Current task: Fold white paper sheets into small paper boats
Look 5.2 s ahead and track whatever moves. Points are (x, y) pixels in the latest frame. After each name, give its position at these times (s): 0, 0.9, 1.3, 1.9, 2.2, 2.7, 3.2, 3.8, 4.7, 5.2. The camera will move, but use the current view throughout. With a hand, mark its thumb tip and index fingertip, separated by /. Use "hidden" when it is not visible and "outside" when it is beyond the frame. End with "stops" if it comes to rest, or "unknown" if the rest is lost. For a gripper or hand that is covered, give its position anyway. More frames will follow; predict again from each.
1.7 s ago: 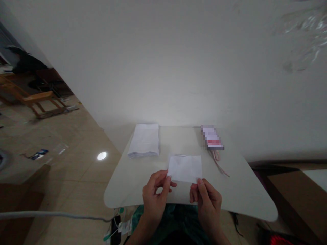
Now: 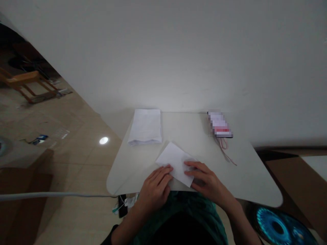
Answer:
folded white paper sheet: (176, 163) (177, 158) (177, 158) (176, 161) (177, 163) (178, 161) (179, 162) (181, 162) stops
left hand: (167, 182)/(173, 180) (174, 169)/(174, 168) (172, 172)/(177, 166) (171, 187)/(178, 178) (174, 189)/(180, 181) (172, 183)/(183, 174) (172, 185)/(185, 176) (172, 184)/(185, 175) (170, 184)/(185, 174) (176, 192)/(183, 171)
right hand: (191, 181)/(185, 175) (186, 161)/(187, 166) (184, 160)/(187, 166) (185, 159)/(188, 167) (185, 160)/(189, 167) (185, 159)/(189, 167) (185, 161)/(189, 158) (191, 178)/(186, 176) (194, 180)/(190, 177) (186, 169)/(188, 159)

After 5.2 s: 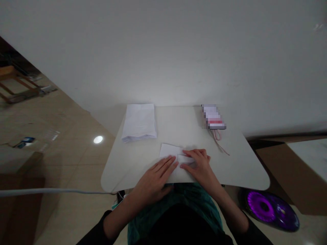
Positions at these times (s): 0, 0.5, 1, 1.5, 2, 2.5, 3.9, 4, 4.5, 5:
left hand: (172, 185)/(178, 164) (177, 176)/(171, 174) (176, 174)/(172, 173) (173, 169)/(170, 172) (170, 168)/(168, 173) (170, 168)/(167, 174) (169, 176)/(172, 167) (172, 183)/(173, 168) (168, 180)/(176, 168) (166, 180)/(177, 168)
right hand: (181, 162)/(182, 152) (186, 173)/(183, 173) (183, 166)/(183, 169) (183, 161)/(185, 165) (178, 158)/(183, 163) (176, 157)/(182, 162) (176, 156)/(182, 161) (176, 156)/(182, 159) (179, 162)/(180, 162) (183, 169)/(179, 165)

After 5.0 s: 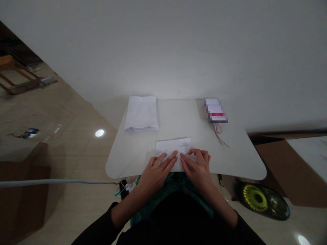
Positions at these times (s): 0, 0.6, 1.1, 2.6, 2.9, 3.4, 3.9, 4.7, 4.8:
left hand: (167, 169)/(177, 158) (167, 169)/(176, 157) (167, 169)/(177, 157) (168, 170)/(177, 157) (167, 169)/(177, 157) (167, 168)/(177, 157) (167, 168)/(177, 157) (160, 171)/(174, 164) (162, 170)/(173, 167)
right hand: (183, 159)/(180, 155) (182, 163)/(178, 158) (182, 161)/(179, 158) (182, 174)/(178, 170) (185, 167)/(180, 164) (191, 151)/(190, 152) (183, 163)/(181, 163) stops

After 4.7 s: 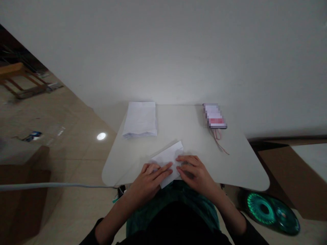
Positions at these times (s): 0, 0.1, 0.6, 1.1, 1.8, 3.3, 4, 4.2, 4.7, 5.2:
folded white paper sheet: (169, 161) (169, 161) (172, 156) stops
left hand: (158, 180)/(172, 172) (159, 179)/(171, 175) (169, 161)/(164, 163) (169, 159)/(164, 159) (170, 157)/(164, 156) (170, 155)/(166, 154) (169, 155)/(165, 151) stops
right hand: (180, 170)/(177, 172) (180, 170)/(178, 172) (180, 172)/(176, 171) (180, 173)/(175, 170) (181, 176)/(173, 168) (181, 176)/(173, 170) (179, 176)/(172, 166) (178, 175)/(171, 165) (177, 175)/(171, 164) (179, 169)/(169, 164)

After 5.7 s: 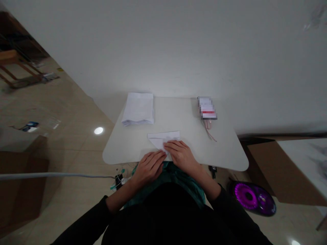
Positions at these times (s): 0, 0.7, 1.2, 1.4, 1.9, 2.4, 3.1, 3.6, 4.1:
left hand: (161, 164)/(167, 157) (161, 162)/(161, 149) (155, 156)/(158, 147) (158, 160)/(163, 152) (162, 163)/(168, 158) (163, 162)/(166, 151) (162, 160)/(162, 153) (161, 148)/(156, 142) (160, 150)/(164, 144)

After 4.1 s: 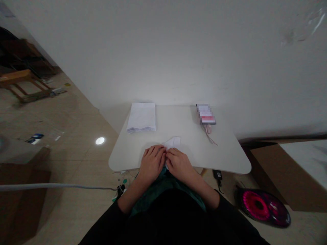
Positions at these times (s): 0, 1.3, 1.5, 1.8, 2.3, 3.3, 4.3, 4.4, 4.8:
folded white paper sheet: (169, 145) (166, 146) (166, 148) (165, 147) (162, 146) (159, 149) (167, 145) (166, 145) (166, 148)
left hand: (164, 155)/(167, 150) (163, 151)/(165, 150) (163, 148)/(163, 148) (161, 146)/(161, 148) (154, 147)/(157, 143) (156, 161)/(156, 150) (161, 166)/(162, 153) (161, 168)/(162, 155) (161, 167)/(162, 158)
right hand: (168, 158)/(163, 156) (169, 149)/(169, 150) (167, 147)/(169, 148) (166, 146)/(170, 145) (166, 144)/(171, 137) (170, 146)/(165, 144) (165, 156)/(160, 150) (167, 156)/(163, 149) (166, 162)/(163, 150)

